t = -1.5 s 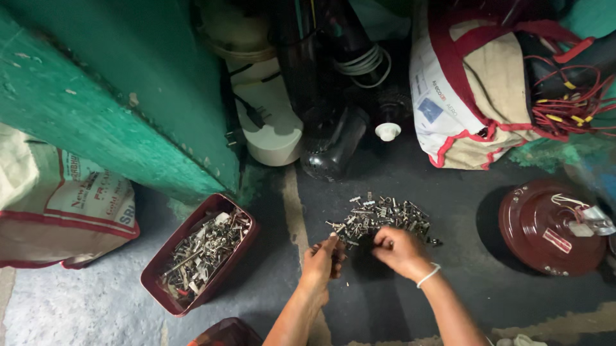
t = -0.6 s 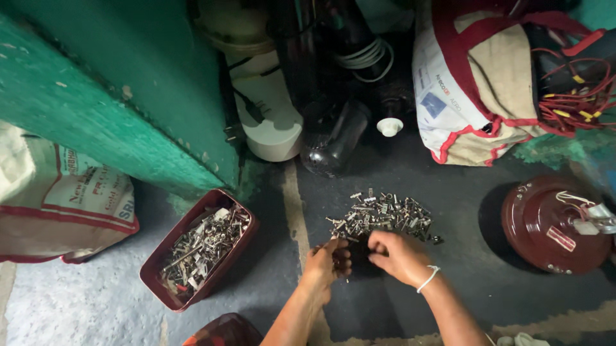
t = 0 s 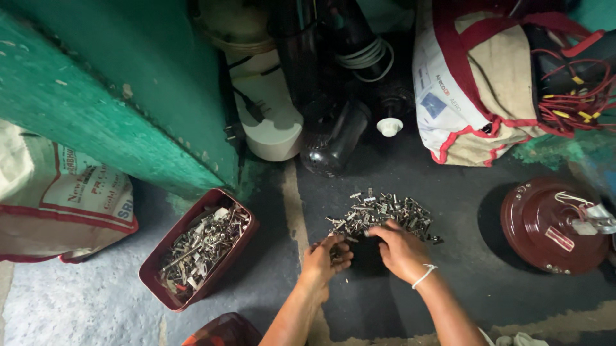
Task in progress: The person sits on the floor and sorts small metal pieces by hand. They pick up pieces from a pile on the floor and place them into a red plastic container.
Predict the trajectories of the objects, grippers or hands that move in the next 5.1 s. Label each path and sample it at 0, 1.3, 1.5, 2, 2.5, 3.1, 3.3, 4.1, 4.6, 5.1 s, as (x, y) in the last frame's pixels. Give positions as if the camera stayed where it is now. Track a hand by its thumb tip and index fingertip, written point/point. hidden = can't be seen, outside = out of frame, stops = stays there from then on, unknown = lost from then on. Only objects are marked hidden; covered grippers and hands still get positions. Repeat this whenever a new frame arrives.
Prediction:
pile of small metal pieces: (379, 214) (379, 214) (379, 214) (371, 219) (371, 226) stops
handful of metal screws and nuts: (336, 255) (332, 248) (341, 254) (322, 242) (315, 248) (314, 270) (316, 260) (322, 251) (320, 251) (342, 262)
left hand: (333, 236)/(343, 239) (326, 227)/(336, 235) (333, 233)/(346, 242) (317, 222)/(328, 232) (308, 219)/(318, 240) (300, 254)/(313, 256) (301, 243)/(315, 246) (305, 233)/(320, 235) (304, 233)/(319, 235) (329, 244)/(347, 249)
right hand: (382, 245)/(372, 232) (375, 245)/(379, 238) (360, 247)/(365, 237) (398, 238)/(394, 222) (424, 256)/(422, 244) (421, 241)/(423, 240) (413, 253)/(422, 247) (441, 231)/(442, 233) (429, 235)/(431, 234) (367, 262)/(365, 246)

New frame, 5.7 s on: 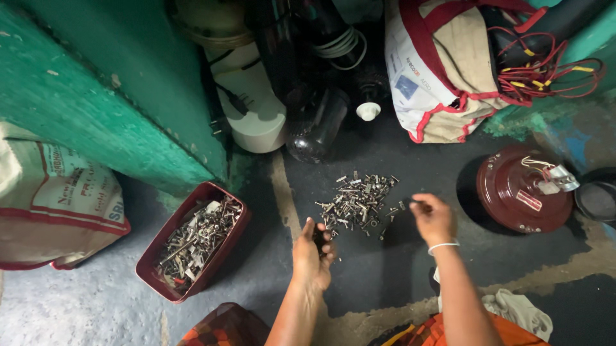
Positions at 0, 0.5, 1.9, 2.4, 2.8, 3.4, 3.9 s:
right hand: (414, 204)/(416, 197) (399, 209)/(403, 204) (410, 206)/(408, 208) (397, 215)/(400, 215) (383, 219)/(388, 215) (389, 222)/(393, 221) (380, 224)/(386, 222)

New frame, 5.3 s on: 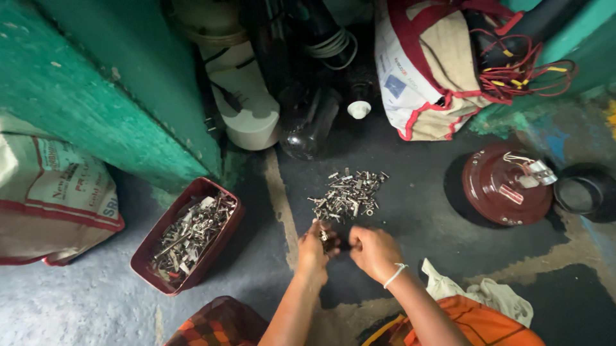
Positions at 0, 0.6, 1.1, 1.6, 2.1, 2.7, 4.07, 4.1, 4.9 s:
handful of metal screws and nuts: (327, 237) (328, 236) (327, 233) (335, 234) (317, 225) stops
left hand: (316, 222)/(328, 227) (321, 212)/(330, 228) (319, 214)/(330, 221) (326, 220)/(339, 222) (307, 209)/(319, 211) stops
right hand: (354, 252)/(355, 244) (387, 224)/(390, 219) (376, 221)/(383, 215) (349, 236)/(349, 227) (401, 203)/(395, 198) (397, 200)/(399, 200) (378, 206)/(382, 205) (378, 206)/(383, 206) (400, 196)/(404, 195)

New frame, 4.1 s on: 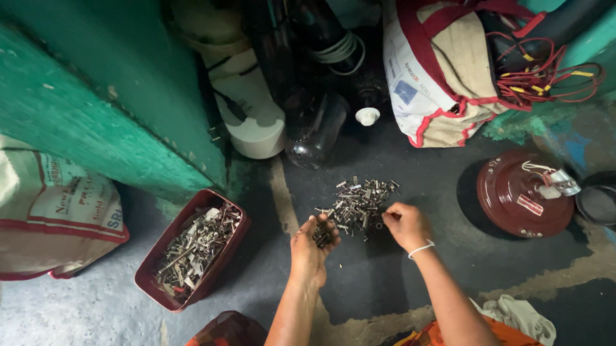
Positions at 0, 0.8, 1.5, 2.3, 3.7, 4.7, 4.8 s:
handful of metal screws and nuts: (321, 235) (320, 234) (333, 240) (318, 242) (331, 238) (322, 238) (322, 239)
left hand: (311, 217)/(326, 219) (310, 216)/(323, 217) (320, 221)/(337, 226) (308, 215)/(315, 234) (318, 225)/(331, 227) (312, 221)/(325, 224) (313, 220)/(325, 224)
right hand: (384, 215)/(389, 215) (407, 205)/(411, 203) (373, 221)/(373, 219) (377, 229)/(377, 221) (345, 248)/(344, 231) (375, 222)/(367, 215) (394, 212)/(385, 209)

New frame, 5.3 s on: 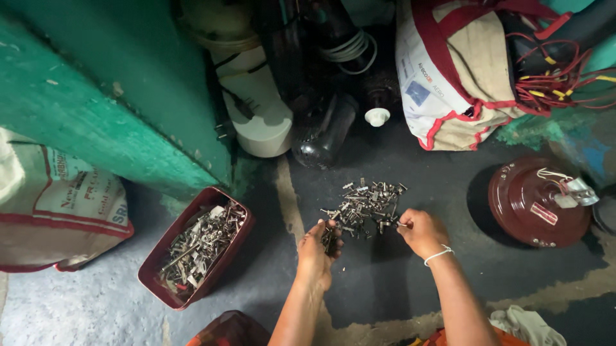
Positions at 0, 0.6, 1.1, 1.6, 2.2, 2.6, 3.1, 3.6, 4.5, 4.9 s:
pile of small metal pieces: (366, 206) (366, 206) (366, 206) (366, 206) (366, 206) (350, 216) (362, 196) stops
handful of metal screws and nuts: (329, 239) (336, 246) (334, 244) (314, 233) (222, 228) hidden hidden hidden hidden hidden
left hand: (320, 221)/(332, 226) (328, 229)/(340, 232) (325, 229)/(338, 229) (304, 210)/(315, 218) (257, 202)/(242, 192) (300, 206)/(291, 195) (327, 221)/(334, 215) stops
right hand: (398, 228)/(402, 224) (393, 217)/(390, 207) (390, 230)/(398, 229) (360, 227)/(365, 220) (408, 211)/(410, 197) (364, 242)/(353, 232) (396, 205)/(402, 195) (363, 220)/(360, 206) (404, 214)/(407, 206) (405, 211)/(400, 203)

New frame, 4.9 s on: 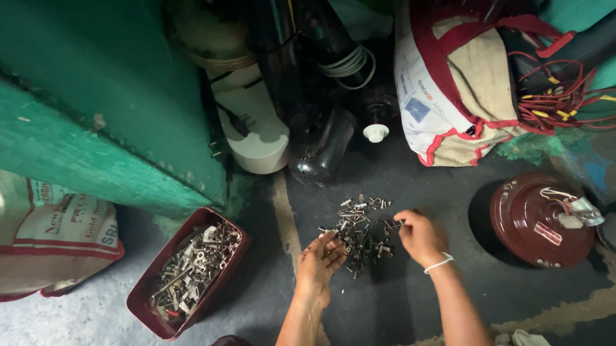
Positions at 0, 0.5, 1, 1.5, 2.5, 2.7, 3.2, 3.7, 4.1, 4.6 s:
small handful of metal pieces: (327, 256) (340, 258) (331, 259) (329, 257) (329, 256) (328, 257) (322, 255) stops
left hand: (320, 238)/(334, 234) (329, 241)/(347, 240) (324, 241)/(338, 239) (321, 239)/(335, 238) (322, 239)/(335, 238) (320, 238)/(332, 242) (312, 235)/(325, 243) stops
right hand: (404, 229)/(399, 221) (361, 248)/(361, 241) (403, 224)/(407, 223) (401, 227)/(404, 225) (379, 225)/(380, 215) (386, 219)/(387, 217) (383, 231)/(386, 229) (411, 216)/(416, 205) (408, 218)/(408, 214) (379, 228)/(385, 226)

